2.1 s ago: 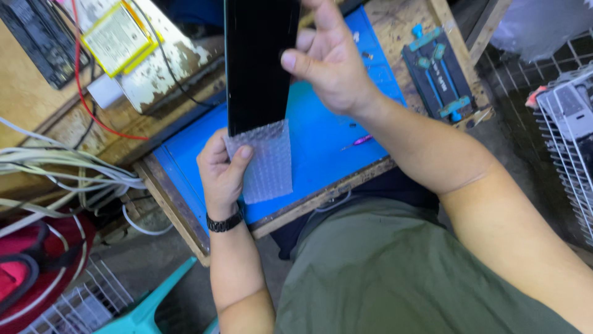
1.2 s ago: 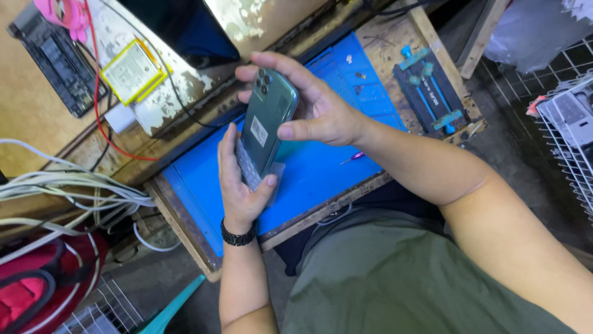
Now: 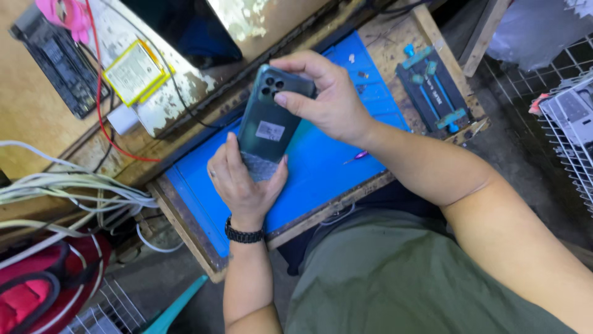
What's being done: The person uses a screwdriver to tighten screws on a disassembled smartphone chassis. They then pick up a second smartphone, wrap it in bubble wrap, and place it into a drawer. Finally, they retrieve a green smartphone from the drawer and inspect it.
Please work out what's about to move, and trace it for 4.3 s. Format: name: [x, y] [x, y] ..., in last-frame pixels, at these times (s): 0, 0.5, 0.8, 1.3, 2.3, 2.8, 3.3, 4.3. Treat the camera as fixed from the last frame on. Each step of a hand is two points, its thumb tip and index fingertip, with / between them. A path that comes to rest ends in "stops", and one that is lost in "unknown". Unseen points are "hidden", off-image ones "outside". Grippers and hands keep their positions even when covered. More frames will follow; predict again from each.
green smartphone: [271, 123] [277, 123] [278, 124] [279, 121] [270, 127] [273, 117] [263, 128] [230, 140]
bubble wrap pouch: [259, 170] [265, 169] [264, 171] [250, 188] [171, 253] [220, 174] [202, 161] [202, 161]
left hand: [282, 154]/[230, 133] [283, 152]/[235, 132] [285, 156]/[235, 127] [274, 180]/[232, 133] [199, 223]/[137, 199] [256, 186]/[222, 160] [249, 180]/[206, 156] [188, 156]/[182, 150]
right hand: [278, 101]/[273, 66] [278, 84]/[284, 79] [286, 80]/[281, 73] [297, 139]/[277, 61] [291, 72]/[278, 93] [303, 64]/[288, 79] [275, 82]/[277, 94] [264, 112]/[250, 97]

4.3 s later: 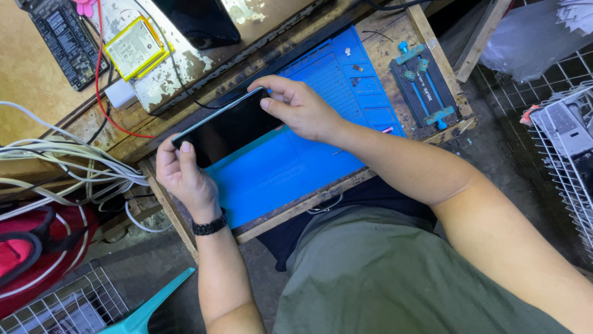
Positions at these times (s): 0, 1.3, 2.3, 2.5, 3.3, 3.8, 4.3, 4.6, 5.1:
green smartphone: [228, 130] [216, 134] [204, 149] [207, 148] [237, 146] [241, 150] [157, 119] [170, 121] [172, 120]
black smartphone: [199, 13] [199, 13] [199, 13] [199, 13] [199, 13] [199, 13] [199, 13] outside outside
left hand: [186, 143]/[181, 136] [179, 146]/[179, 137] [164, 167]/[157, 122] [170, 171]/[154, 123] [185, 159]/[210, 152] [212, 154]/[248, 144] [142, 150]/[165, 107] [148, 147]/[169, 109] [148, 145]/[175, 108]
right hand: [261, 104]/[249, 90] [259, 133]/[248, 122] [264, 179]/[231, 140] [265, 185]/[230, 129] [275, 130]/[234, 118] [269, 134]/[232, 115] [258, 39]/[254, 7] outside outside

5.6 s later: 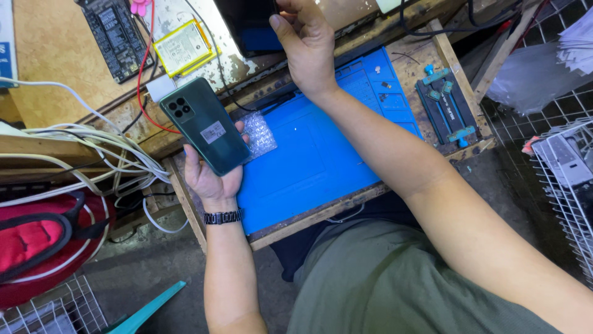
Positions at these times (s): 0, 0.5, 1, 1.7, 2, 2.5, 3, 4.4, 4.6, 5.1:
green smartphone: [205, 126] [202, 125] [205, 127] [201, 128] [198, 131] [199, 134] [202, 135] [195, 139] stops
black smartphone: [251, 15] [250, 10] [251, 11] [239, 61] [239, 111] [250, 130] [254, 139] [245, 134] stops
left hand: [181, 147]/[206, 116] [180, 147]/[203, 115] [182, 148]/[206, 116] [186, 154]/[202, 112] [185, 162]/[204, 127] [226, 152]/[203, 131] [232, 155]/[207, 132] [229, 153]/[200, 133] stops
right hand: [273, 20]/[275, 1] [272, 24]/[277, 5] [272, 24]/[276, 4] [273, 74]/[263, 48] [263, 116]/[252, 96] [258, 132]/[245, 123] [257, 134]/[244, 136] [260, 153]/[241, 111] [259, 151]/[243, 111] [257, 153]/[244, 120]

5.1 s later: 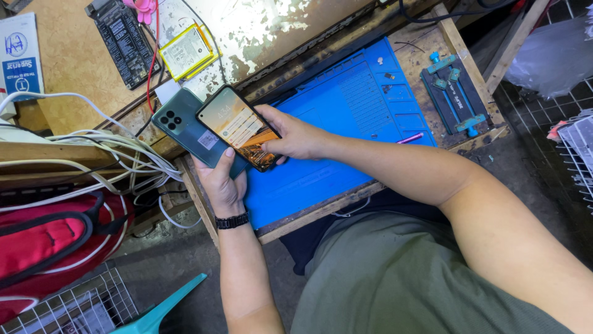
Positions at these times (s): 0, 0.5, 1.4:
green smartphone: [199, 135] [218, 135] [197, 140]
black smartphone: [241, 129] [257, 130] [239, 134]
left hand: [231, 149]/[205, 128] [249, 153]/[223, 129] [230, 155]/[203, 133]
right hand: [262, 148]/[249, 116] [257, 126]/[261, 126] [266, 159]/[243, 116]

